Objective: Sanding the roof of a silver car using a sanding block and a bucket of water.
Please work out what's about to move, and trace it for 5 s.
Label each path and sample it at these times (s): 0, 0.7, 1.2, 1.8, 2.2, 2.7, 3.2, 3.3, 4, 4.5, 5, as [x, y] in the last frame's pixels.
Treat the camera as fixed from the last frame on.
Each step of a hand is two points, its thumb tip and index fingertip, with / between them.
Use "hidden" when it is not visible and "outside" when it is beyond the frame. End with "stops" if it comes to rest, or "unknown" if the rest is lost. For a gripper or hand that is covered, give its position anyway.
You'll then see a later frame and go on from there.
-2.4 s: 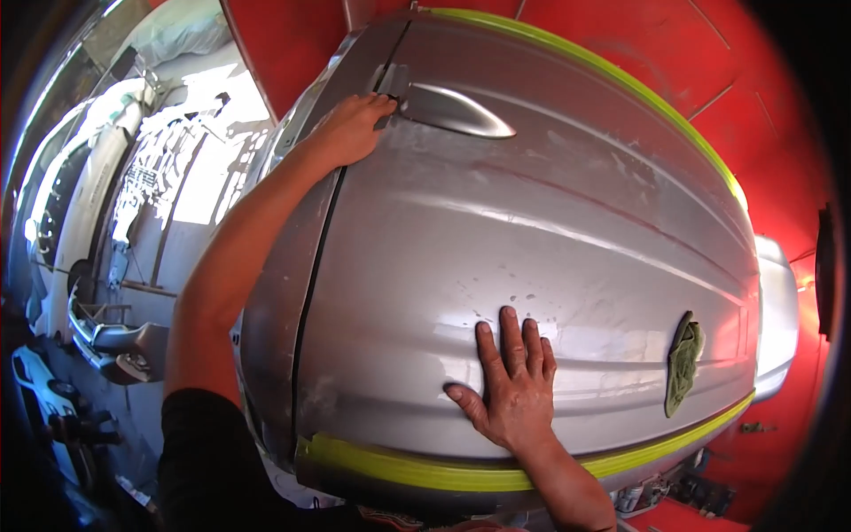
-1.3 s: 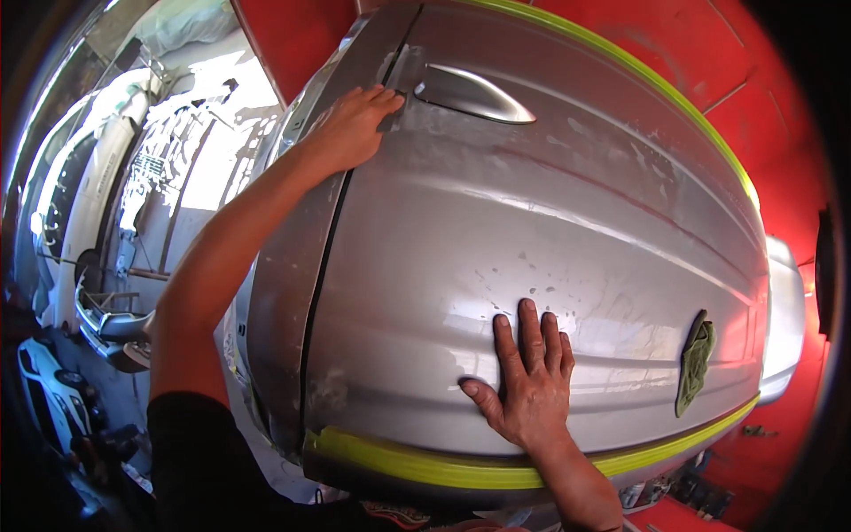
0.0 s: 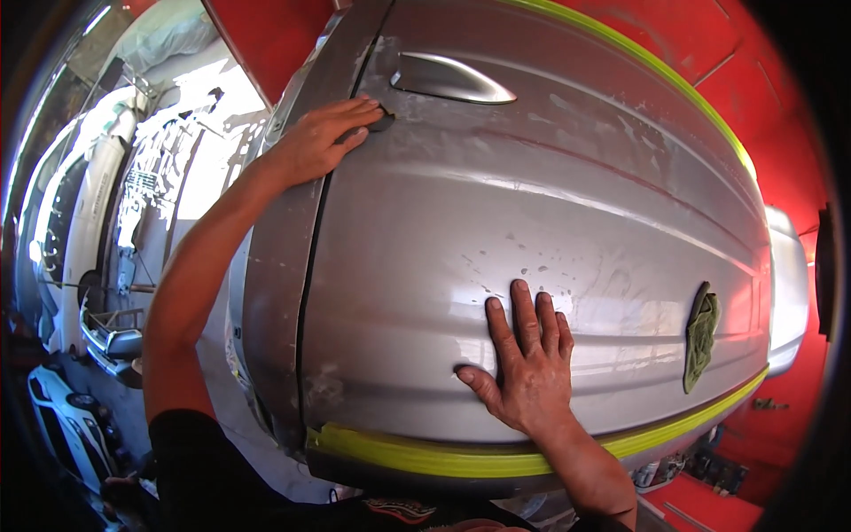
yellow sanding block with dark sandpaper: [378, 122] [392, 133] [433, 128] [440, 140] [473, 146] [429, 143] [424, 150] [390, 145] [493, 141] [492, 154] [498, 146]
left hand: [366, 133]/[381, 111] [387, 137]/[397, 116] [409, 131]/[423, 114] [425, 147]/[440, 131] [450, 149]/[462, 135] [412, 143]/[428, 133] [413, 155]/[431, 138] [392, 151]/[410, 134] [474, 145]/[485, 136] [471, 149]/[483, 140] [475, 144]/[487, 138]

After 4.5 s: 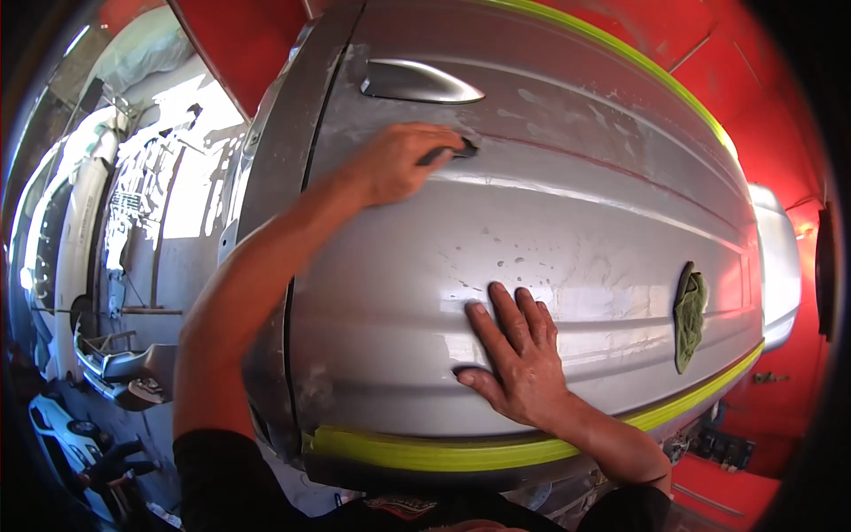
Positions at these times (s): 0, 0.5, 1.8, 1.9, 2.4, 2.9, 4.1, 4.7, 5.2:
yellow sanding block with dark sandpaper: [456, 150] [462, 142] [483, 131] [469, 134] [480, 134] [467, 127] [495, 125] [452, 130] [496, 118]
left hand: [434, 148]/[446, 137] [438, 142]/[450, 135] [475, 143]/[479, 126] [456, 142]/[461, 127] [464, 141]/[475, 125] [460, 133]/[466, 121] [485, 132]/[486, 117] [452, 134]/[459, 119] [491, 125]/[489, 114]
right hand: [461, 379]/[478, 308] [454, 391]/[468, 315] [446, 389]/[460, 310] stops

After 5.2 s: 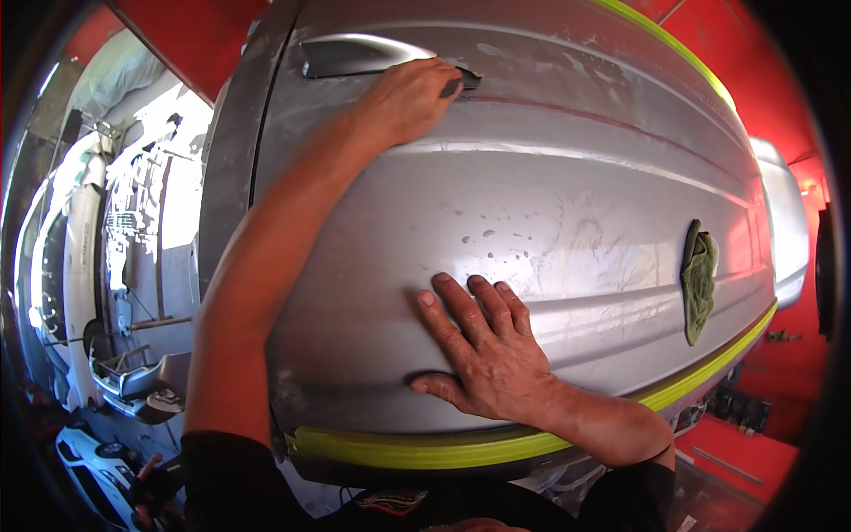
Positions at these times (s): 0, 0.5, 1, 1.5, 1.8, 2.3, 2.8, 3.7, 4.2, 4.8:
yellow sanding block with dark sandpaper: [461, 81] [476, 75] [440, 100] [436, 111] [504, 121] [425, 113] [460, 110] [448, 93] [427, 97] [422, 105]
left hand: [456, 90]/[455, 78] [462, 88]/[460, 75] [416, 107]/[423, 89] [414, 118]/[431, 102] [481, 125]/[492, 111] [391, 124]/[404, 106] [443, 122]/[449, 104] [329, 139]/[319, 102] [321, 128]/[313, 101] [324, 123]/[316, 101]

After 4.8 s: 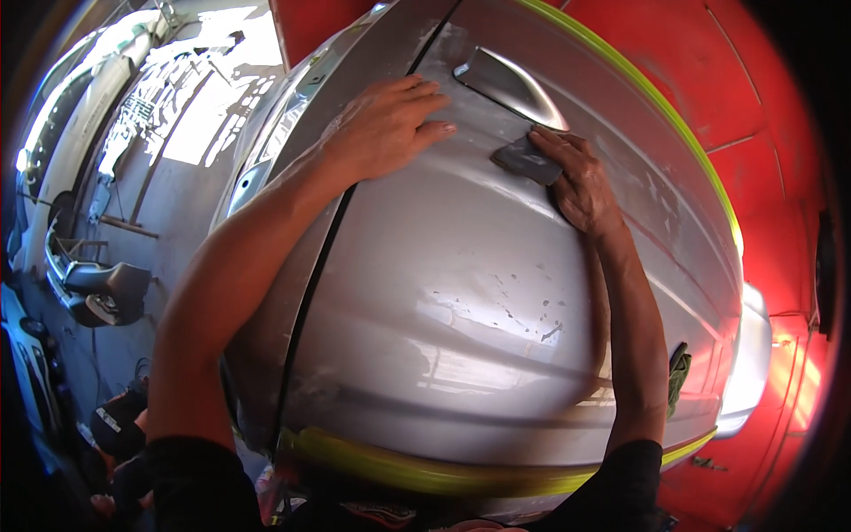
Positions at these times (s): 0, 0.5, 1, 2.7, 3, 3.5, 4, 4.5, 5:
yellow sanding block with dark sandpaper: [529, 160] [494, 133] [482, 130] [493, 81] [507, 92] [525, 85] [532, 85] [536, 82] [484, 69]
left hand: [447, 130]/[440, 101] [442, 124]/[444, 101] [433, 128]/[422, 125] [441, 101]/[435, 77] [414, 118]/[386, 81] [421, 109]/[391, 68] [423, 108]/[395, 68] stops
right hand: [556, 173]/[531, 133] [525, 152]/[504, 118] [527, 148]/[499, 113] [498, 87]/[484, 70] [510, 100]/[501, 83] [519, 103]/[514, 86] [523, 101]/[523, 83] [531, 98]/[528, 80] [497, 80]/[501, 64]

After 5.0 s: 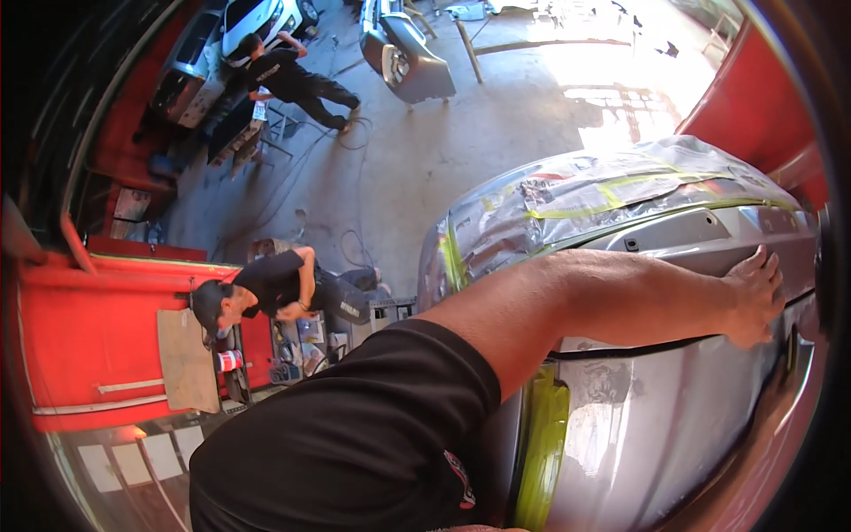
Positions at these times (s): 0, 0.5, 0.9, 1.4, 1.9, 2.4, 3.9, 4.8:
yellow sanding block with dark sandpaper: [790, 351] [798, 367] [780, 340] [773, 326] [776, 340] [775, 327] [747, 447] [740, 468]
left hand: [769, 342]/[783, 298] [761, 372]/[768, 343] [754, 341]/[776, 307] [746, 320]/[767, 291] [747, 314]/[767, 283] [749, 323]/[769, 292] [752, 337]/[770, 313] [771, 360]/[781, 337]
right hand: [786, 368]/[795, 361] [787, 391]/[799, 372] [772, 372]/[779, 362] [769, 366]/[772, 359] [766, 375]/[769, 368] [768, 360]/[773, 353] [735, 458]/[751, 445] [726, 484]/[752, 466]

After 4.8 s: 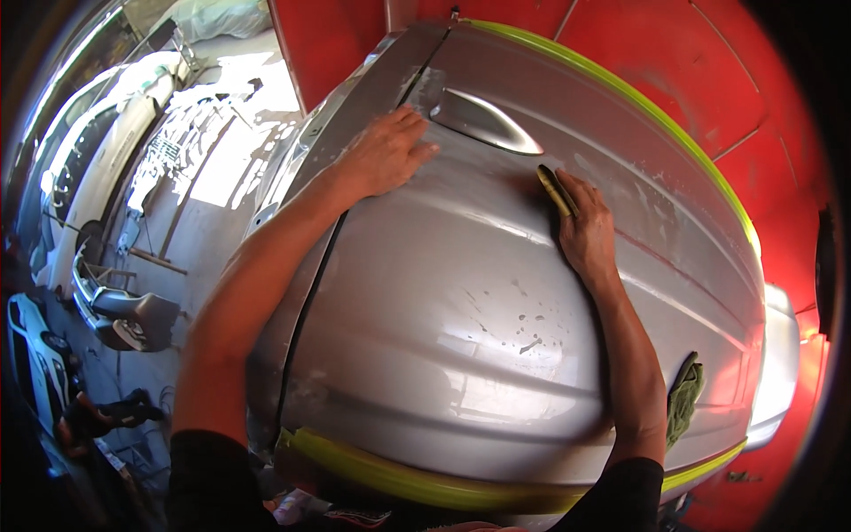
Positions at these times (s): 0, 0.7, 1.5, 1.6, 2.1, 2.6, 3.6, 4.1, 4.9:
yellow sanding block with dark sandpaper: [555, 192] [538, 190] [529, 180] [515, 184] [458, 166] [409, 136] [429, 150] [488, 135] [474, 191]
left hand: [432, 148]/[423, 125] [434, 182]/[438, 152] [427, 166]/[423, 141] [418, 156]/[412, 135] [372, 124]/[368, 99] [369, 122]/[366, 98] [360, 129]/[358, 105] [367, 127]/[368, 102] [383, 128]/[391, 112]
right hand: [567, 212]/[559, 173] [550, 213]/[542, 178] [553, 193]/[540, 163] [531, 197]/[518, 165] [469, 180]/[459, 148] [434, 155]/[430, 134] [456, 169]/[447, 142] [480, 166]/[481, 141] [501, 199]/[472, 162]

